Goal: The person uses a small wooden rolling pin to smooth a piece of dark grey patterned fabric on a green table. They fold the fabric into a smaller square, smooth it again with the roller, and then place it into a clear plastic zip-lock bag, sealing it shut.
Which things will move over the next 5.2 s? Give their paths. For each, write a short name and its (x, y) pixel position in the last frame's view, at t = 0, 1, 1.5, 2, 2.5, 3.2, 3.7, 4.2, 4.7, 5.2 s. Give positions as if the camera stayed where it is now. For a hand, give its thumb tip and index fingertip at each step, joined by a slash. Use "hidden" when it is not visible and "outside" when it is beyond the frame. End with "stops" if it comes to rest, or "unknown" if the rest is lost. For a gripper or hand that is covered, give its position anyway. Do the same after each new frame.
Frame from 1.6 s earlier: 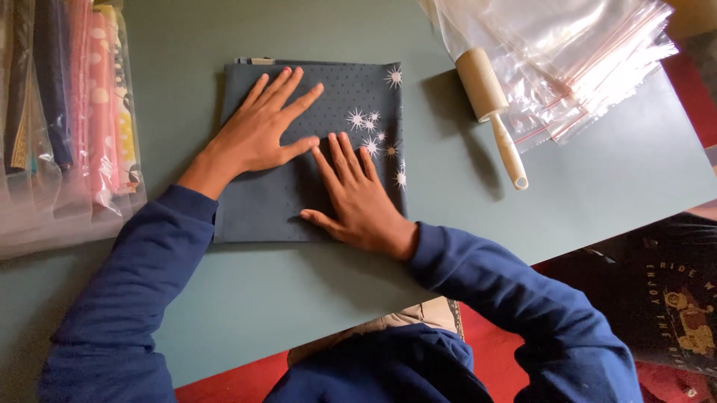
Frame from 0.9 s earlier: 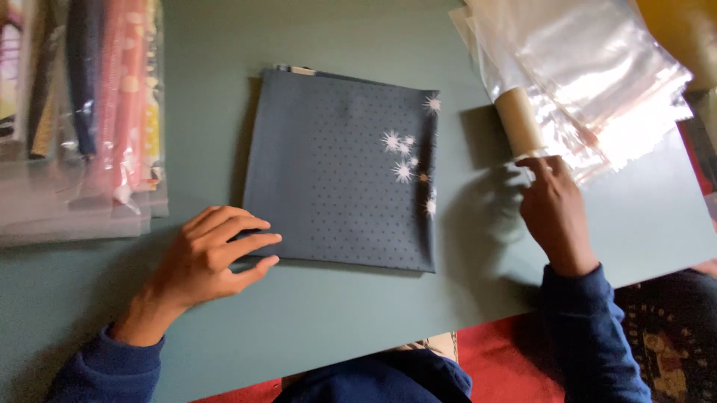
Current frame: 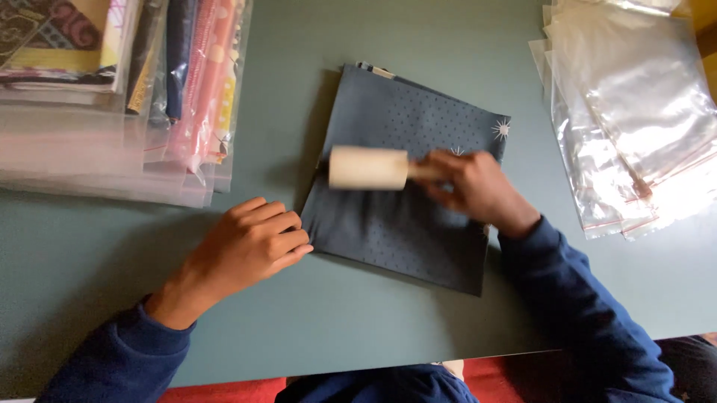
dark grey patterned fabric: (403, 188) (403, 182) (407, 176) (407, 174) (413, 175) (410, 175) (410, 176) (409, 175) (411, 179) (413, 181)
cream roller with handle: (387, 169) (408, 149) (424, 222) (443, 256) (516, 266) (544, 147) (562, 134) (509, 242) (512, 112) (449, 195)
left hand: (302, 235)/(289, 247) (313, 241)/(305, 237) (325, 237)/(320, 231) (330, 243)/(330, 238) (400, 324)/(413, 261) (443, 356)/(465, 281) (439, 354)/(461, 281) (439, 359)/(465, 286) (439, 363)/(464, 291) (431, 309)/(439, 280)
right hand: (424, 185)/(424, 179) (439, 154)/(446, 152) (456, 220)/(446, 216) (461, 240)/(460, 236) (550, 265)/(551, 280) (573, 163)/(577, 172) (586, 161)/(588, 165) (543, 240)/(545, 236) (537, 152)/(544, 136) (480, 194)/(478, 187)

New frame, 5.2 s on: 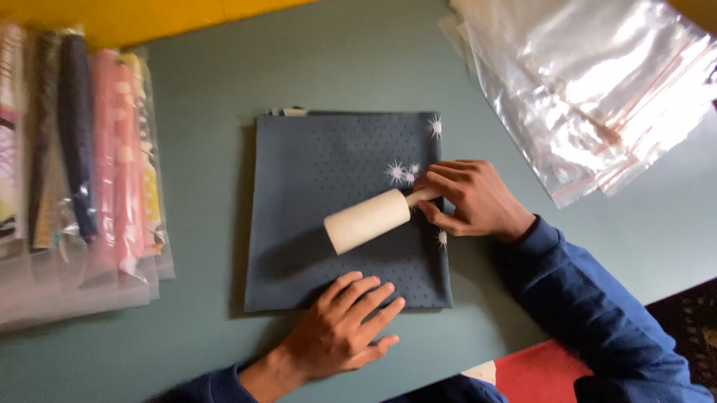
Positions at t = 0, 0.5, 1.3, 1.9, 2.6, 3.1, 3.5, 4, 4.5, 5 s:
cream roller with handle: (384, 214) (461, 237) (462, 159) (418, 153) (335, 279) (485, 239) (494, 126) (503, 103) (503, 112) (503, 112)
left hand: (398, 335)/(400, 303) (403, 358)/(408, 301) (407, 379)/(413, 304) (375, 324)/(366, 297) (270, 305)/(269, 306) (353, 375)/(343, 301) (351, 376)/(344, 296) (329, 342)/(325, 286) (272, 194)/(232, 176) (286, 145)/(268, 147)
right hand: (420, 201)/(418, 193) (461, 196)/(494, 199) (501, 140)/(498, 149) (456, 168)/(450, 141) (367, 246)/(381, 243) (527, 224)/(527, 230) (529, 147)/(538, 139) (530, 135)/(534, 123) (484, 148)/(500, 155) (429, 155)/(440, 153)

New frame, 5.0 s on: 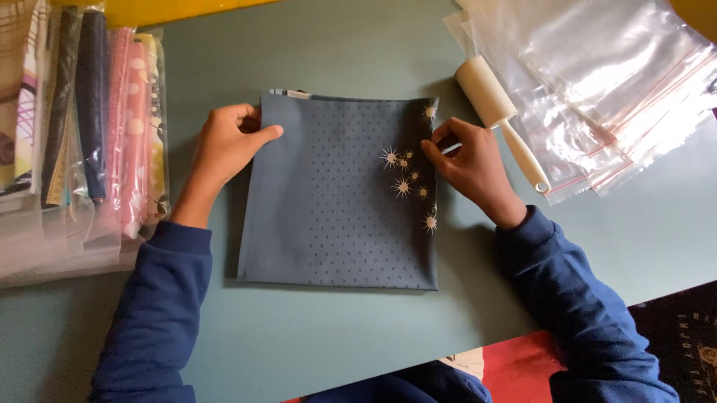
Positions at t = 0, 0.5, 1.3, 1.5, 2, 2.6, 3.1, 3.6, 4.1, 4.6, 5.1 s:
left hand: (286, 130)/(269, 131) (278, 121)/(264, 98) (276, 120)/(265, 112) (277, 122)/(263, 112) (276, 125)/(267, 110) (279, 134)/(284, 110) (281, 132)/(286, 118) (281, 129)/(287, 113) (282, 135)/(285, 111) (290, 126)/(293, 111) (282, 127)/(283, 108)
right hand: (422, 146)/(434, 144) (416, 137)/(423, 115) (414, 144)/(444, 143) (415, 145)/(447, 138) (424, 143)/(442, 130) (420, 142)/(423, 131) (420, 139)/(425, 129) (422, 140)/(427, 127) (420, 146)/(427, 121) (419, 131)/(425, 123) (423, 141)/(430, 117)

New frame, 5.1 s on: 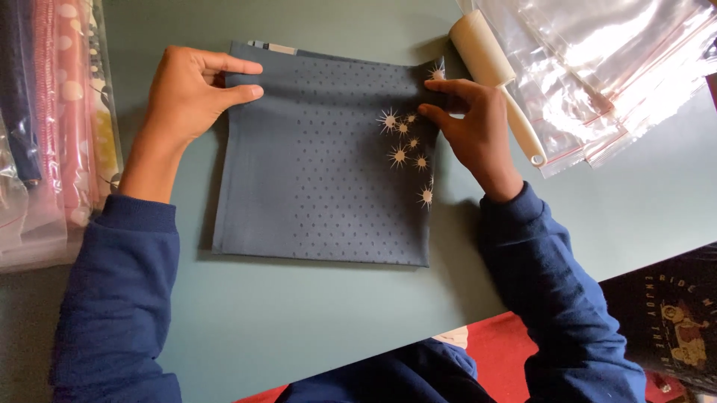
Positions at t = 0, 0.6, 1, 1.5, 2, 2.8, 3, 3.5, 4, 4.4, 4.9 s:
dark grey patterned fabric: (328, 159) (334, 167) (333, 157) (331, 152) (336, 150) (314, 169) (314, 165) (322, 182) (334, 193) (344, 222) (344, 222)
clear plastic zip-lock bag: hidden hidden hidden hidden hidden hidden hidden hidden (614, 23) (609, 30) (569, 8)
left hand: (261, 92)/(262, 69) (259, 84)/(260, 77) (265, 62)/(269, 47) (268, 56)/(265, 30) (318, 70)/(305, 21) (354, 82)/(325, 26) (363, 104)/(347, 42) (420, 229)/(428, 165) (427, 268)/(444, 209) (421, 252)/(428, 187) (328, 159)/(315, 112)
right hand: (418, 110)/(426, 83) (437, 106)/(442, 98) (439, 93)/(440, 79) (436, 93)/(441, 74) (415, 99)/(431, 53) (376, 182)/(370, 110) (368, 199)/(375, 127) (583, 114)/(593, 77) (578, 120)/(579, 99) (594, 101)/(601, 82) (486, 91)/(480, 117)

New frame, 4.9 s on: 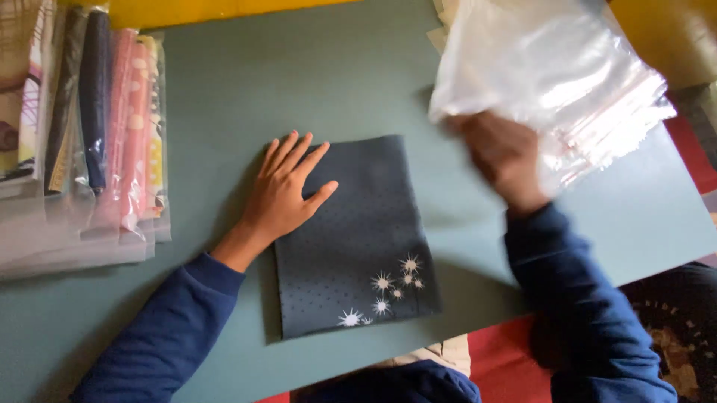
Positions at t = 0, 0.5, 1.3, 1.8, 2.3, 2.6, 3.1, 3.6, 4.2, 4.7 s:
clear plastic zip-lock bag: (521, 62) (364, 116) (367, 96) (346, 79) (332, 79) (320, 79) (322, 73) (328, 68) (326, 67) (316, 69)
left hand: (337, 184)/(327, 145) (313, 171)/(319, 162) (317, 174)/(324, 163) (287, 149)/(290, 134) (298, 145)/(263, 121) (266, 139)/(265, 140) (243, 119)/(252, 102) (264, 129)/(270, 117) (265, 133)/(276, 124) (261, 153)/(280, 133)
right hand: (467, 122)/(464, 143) (334, 237)/(331, 219) (378, 162)/(378, 162) (366, 131)/(354, 128) (331, 159)/(329, 127) (351, 137)/(355, 85) (346, 146)/(343, 111) (299, 171)/(303, 146) (285, 170)/(292, 147) (289, 159)/(293, 149)

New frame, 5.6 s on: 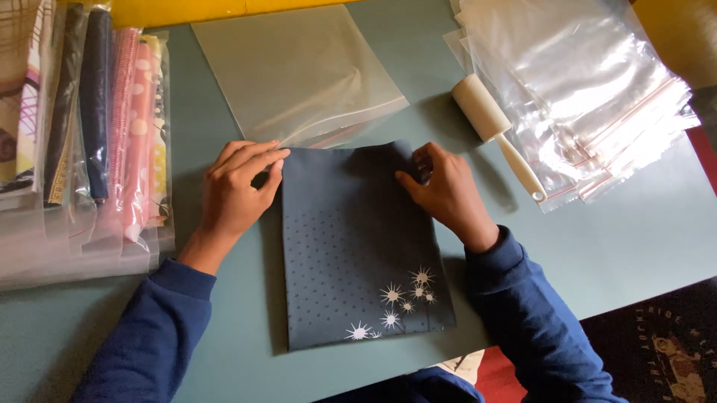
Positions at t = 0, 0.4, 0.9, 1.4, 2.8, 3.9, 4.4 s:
dark grey patterned fabric: (362, 241) (364, 237) (363, 238) (368, 236) (369, 229) (372, 205) (373, 215)
clear plastic zip-lock bag: (299, 81) (304, 76) (303, 68) (308, 69) (349, 77) (330, 64) (303, 56)
left hand: (278, 158)/(287, 154) (280, 166)/(315, 154) (305, 142)/(323, 135) (318, 137)/(331, 126) (336, 139)/(371, 137) (272, 104)/(284, 86) (271, 119)/(285, 92)
right hand: (395, 178)/(416, 164) (400, 164)/(409, 138) (400, 163)/(396, 161) (399, 164)/(387, 164) (408, 147)/(413, 138) (420, 139)/(424, 131) (368, 145)/(366, 129)

